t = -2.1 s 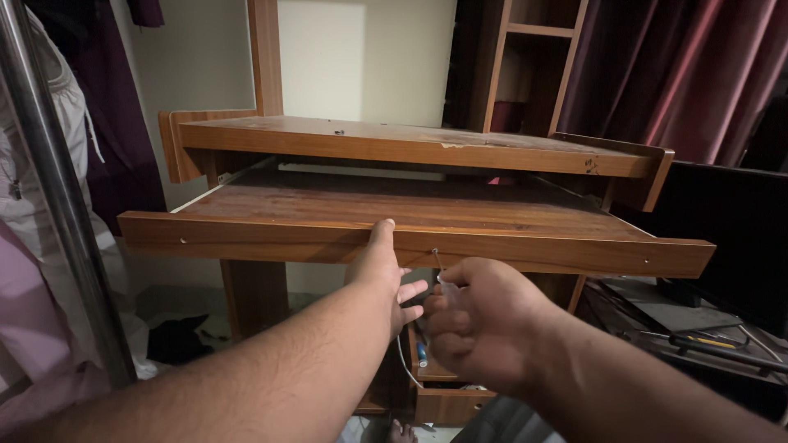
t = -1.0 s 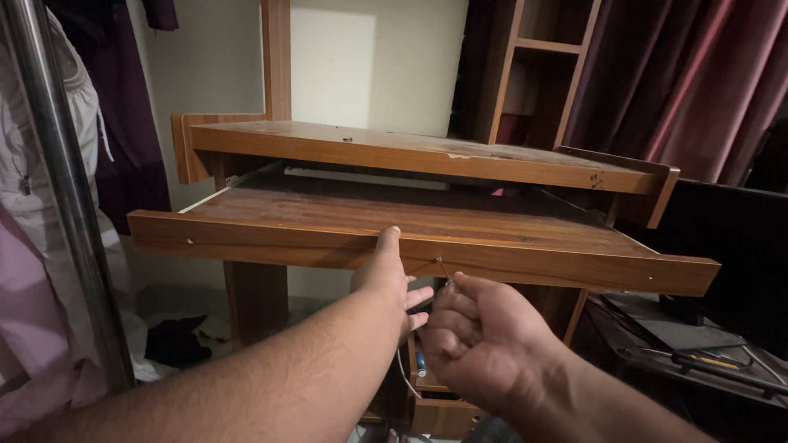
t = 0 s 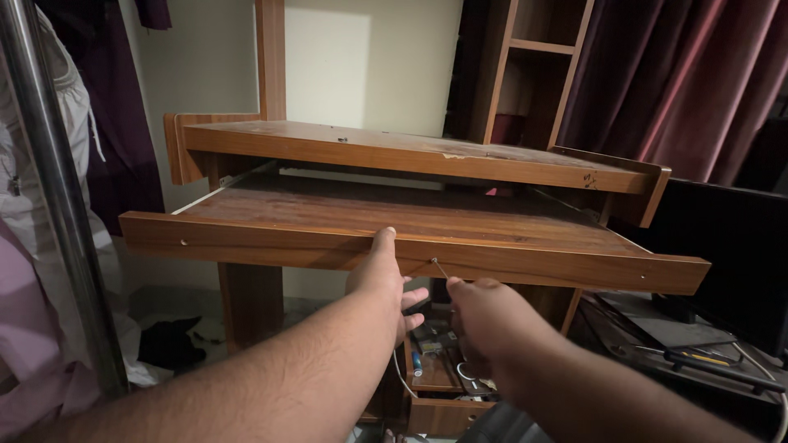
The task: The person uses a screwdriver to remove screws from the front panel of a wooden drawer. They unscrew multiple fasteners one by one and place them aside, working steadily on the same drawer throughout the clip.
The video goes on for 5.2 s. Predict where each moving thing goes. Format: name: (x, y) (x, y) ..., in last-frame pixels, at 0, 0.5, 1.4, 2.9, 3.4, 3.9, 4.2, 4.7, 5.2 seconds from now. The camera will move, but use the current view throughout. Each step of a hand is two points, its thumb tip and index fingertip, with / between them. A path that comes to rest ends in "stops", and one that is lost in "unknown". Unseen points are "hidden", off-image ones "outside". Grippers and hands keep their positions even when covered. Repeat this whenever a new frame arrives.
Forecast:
right hand: (457, 284)/(455, 311) (447, 277)/(454, 289) (445, 277)/(454, 301) (446, 272)/(466, 291) (453, 282)/(445, 296) (457, 284)/(449, 322) (448, 277)/(456, 301) (446, 275)/(434, 295) (455, 295)/(447, 320)

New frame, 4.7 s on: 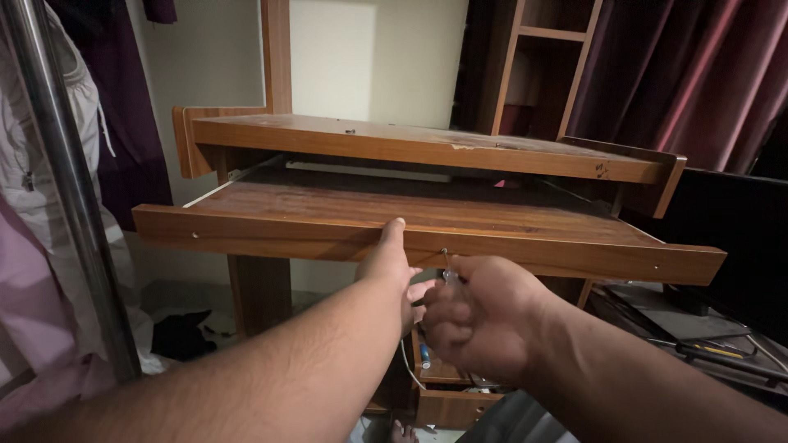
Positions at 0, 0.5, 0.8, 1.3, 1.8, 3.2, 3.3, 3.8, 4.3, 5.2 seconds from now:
screwdriver with clear handle: (449, 276) (462, 279) (455, 268) (459, 269) (459, 278) (463, 295) (457, 300) (453, 287) (449, 268) (450, 283)
left hand: (398, 217)/(411, 262) (402, 219)/(403, 256) (400, 219)/(401, 253) (401, 218)/(400, 250) (402, 220)/(405, 254) (425, 286)/(469, 321) (430, 277)/(474, 309) (442, 278)/(464, 292) (447, 273)/(469, 294) (438, 267)/(461, 278)
right hand: (459, 266)/(448, 285) (469, 286)/(460, 311) (455, 267)/(463, 291) (459, 262)/(475, 278) (460, 281)/(451, 310) (466, 268)/(451, 303) (464, 270)/(448, 307) (485, 235)/(491, 202) (480, 271)/(491, 218) (483, 272)/(491, 224)

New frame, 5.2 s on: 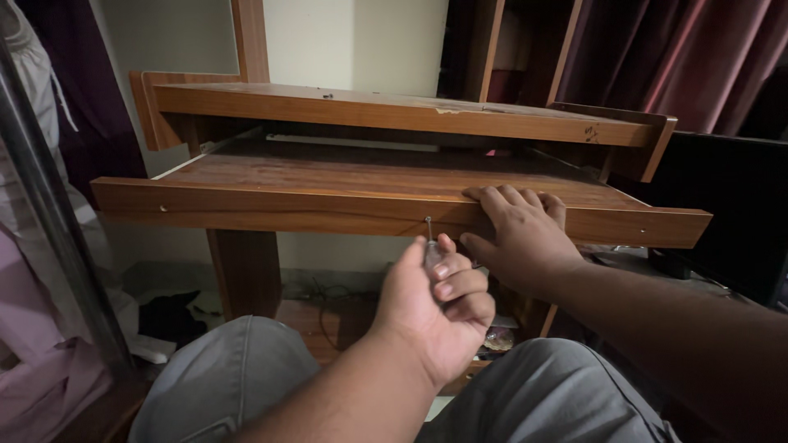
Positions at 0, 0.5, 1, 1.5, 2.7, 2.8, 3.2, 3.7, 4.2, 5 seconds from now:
screwdriver with clear handle: (432, 252) (436, 229) (435, 253) (430, 230) (428, 240) (425, 238) (428, 238) (431, 230) (453, 261) (431, 235)
left hand: (420, 237)/(442, 246) (419, 250)/(478, 263) (408, 243)/(443, 242) (433, 232)/(463, 254) (427, 254)/(445, 263) (427, 252)/(445, 264) (426, 251)/(443, 272) (441, 241)/(463, 257) (428, 236)/(464, 246) (428, 232)/(452, 257)

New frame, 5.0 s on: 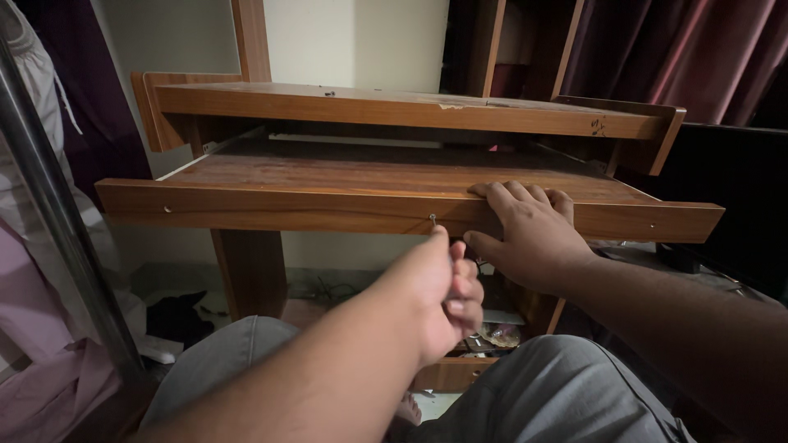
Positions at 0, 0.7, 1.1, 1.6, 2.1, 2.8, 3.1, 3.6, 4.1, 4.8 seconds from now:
screwdriver with clear handle: (436, 229) (435, 224) (435, 227) (440, 253) (436, 224) (441, 249) (438, 255) (434, 224) stops
left hand: (433, 226)/(458, 251) (438, 229)/(453, 250) (437, 231)/(459, 262) (425, 230)/(447, 243) (438, 223)/(463, 255) (429, 221)/(454, 239) (426, 231)/(456, 243) (432, 228)/(451, 257) (439, 231)/(457, 273) (433, 233)/(458, 255)

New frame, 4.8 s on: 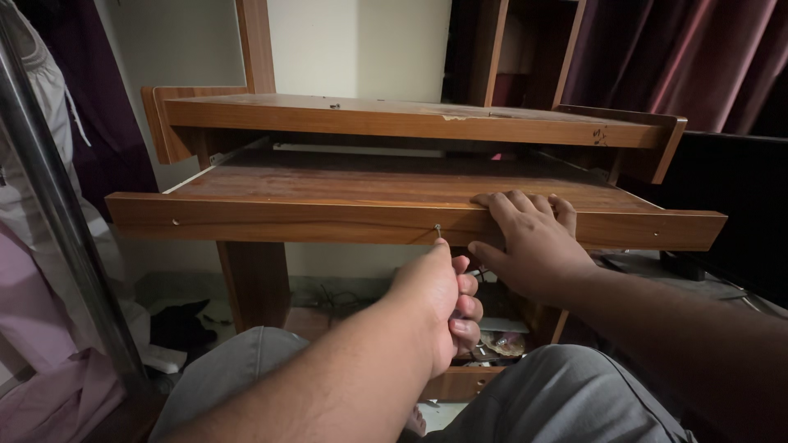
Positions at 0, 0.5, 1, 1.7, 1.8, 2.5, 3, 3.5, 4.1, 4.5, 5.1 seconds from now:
screwdriver with clear handle: (440, 237) (438, 236) (445, 263) (454, 267) (454, 268) (433, 203) (399, 97) (330, 86) (327, 91) (319, 92) (249, 187)
left hand: (436, 243)/(461, 265) (433, 243)/(459, 263) (422, 232)/(460, 268) (323, 221)/(336, 255) (275, 208)/(282, 241) (246, 200)/(250, 229) (248, 202)/(258, 229) (248, 202)/(262, 234) (245, 203)/(261, 237) (243, 204)/(261, 235) (234, 204)/(262, 211)
right hand: (474, 248)/(481, 195) (475, 247)/(481, 197) (455, 250)/(447, 266) (447, 250)/(434, 264) (447, 252)/(434, 267) (431, 221)/(429, 245) (391, 118)/(395, 119) (341, 103)/(337, 92) (342, 103)/(343, 109) (332, 113)/(339, 111) (237, 206)/(247, 198)

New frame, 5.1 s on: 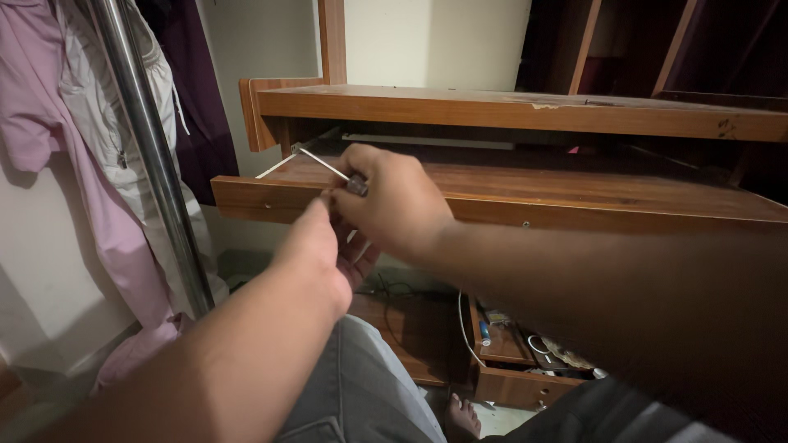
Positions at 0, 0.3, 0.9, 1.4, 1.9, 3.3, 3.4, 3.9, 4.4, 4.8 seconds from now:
screwdriver with clear handle: (345, 177) (331, 194) (311, 209) (307, 223) (302, 271) (277, 234) (278, 230) (276, 225) (273, 216) hidden
left hand: (325, 193)/(349, 201) (306, 197)/(326, 200) (279, 208)/(303, 211) (277, 209)/(277, 221) (287, 209)/(280, 220) (296, 198)/(286, 205) (296, 200)/(286, 205) (301, 199)/(292, 203) (300, 197)/(295, 201) (306, 196)/(303, 203)
right hand: (334, 195)/(341, 188) (316, 207)/(330, 198) (296, 225)/(296, 212) (286, 239)/(283, 232) (282, 287)/(280, 286) (276, 250)/(272, 255) (283, 246)/(277, 259) (284, 239)/(271, 253) (276, 222)/(262, 254) (265, 225)/(268, 242)

